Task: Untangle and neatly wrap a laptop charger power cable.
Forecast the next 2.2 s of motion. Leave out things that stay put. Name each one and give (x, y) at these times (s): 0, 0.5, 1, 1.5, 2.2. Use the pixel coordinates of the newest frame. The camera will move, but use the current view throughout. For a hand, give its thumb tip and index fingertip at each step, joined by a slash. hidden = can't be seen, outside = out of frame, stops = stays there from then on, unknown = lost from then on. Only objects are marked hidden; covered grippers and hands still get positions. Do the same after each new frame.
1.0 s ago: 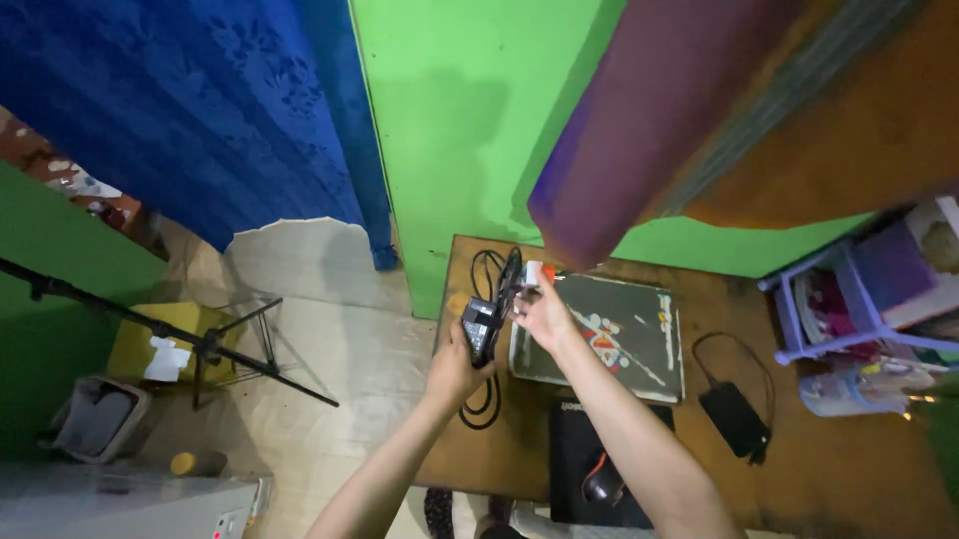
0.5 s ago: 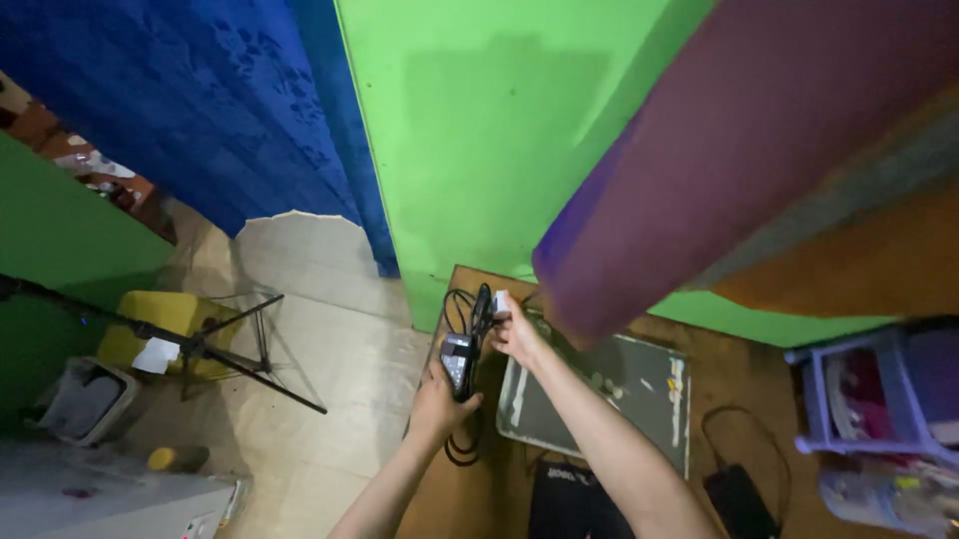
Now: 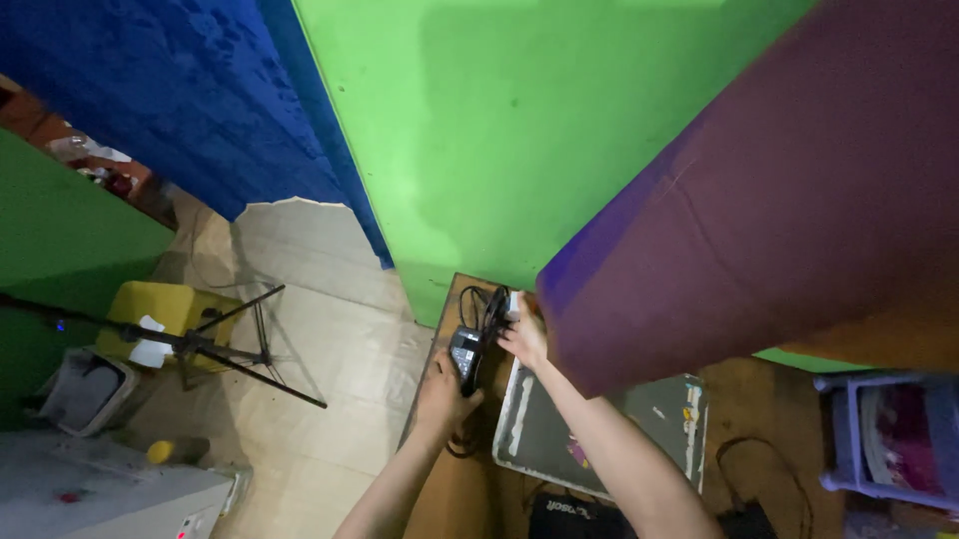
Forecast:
left hand: (481, 393)/(443, 347) (490, 386)/(446, 338) (477, 377)/(444, 325) (471, 403)/(461, 360) (598, 492)/(587, 470)
right hand: (522, 293)/(502, 312) (518, 304)/(516, 304) (530, 333)/(531, 322) (569, 377)/(562, 366) (723, 492)/(707, 494)

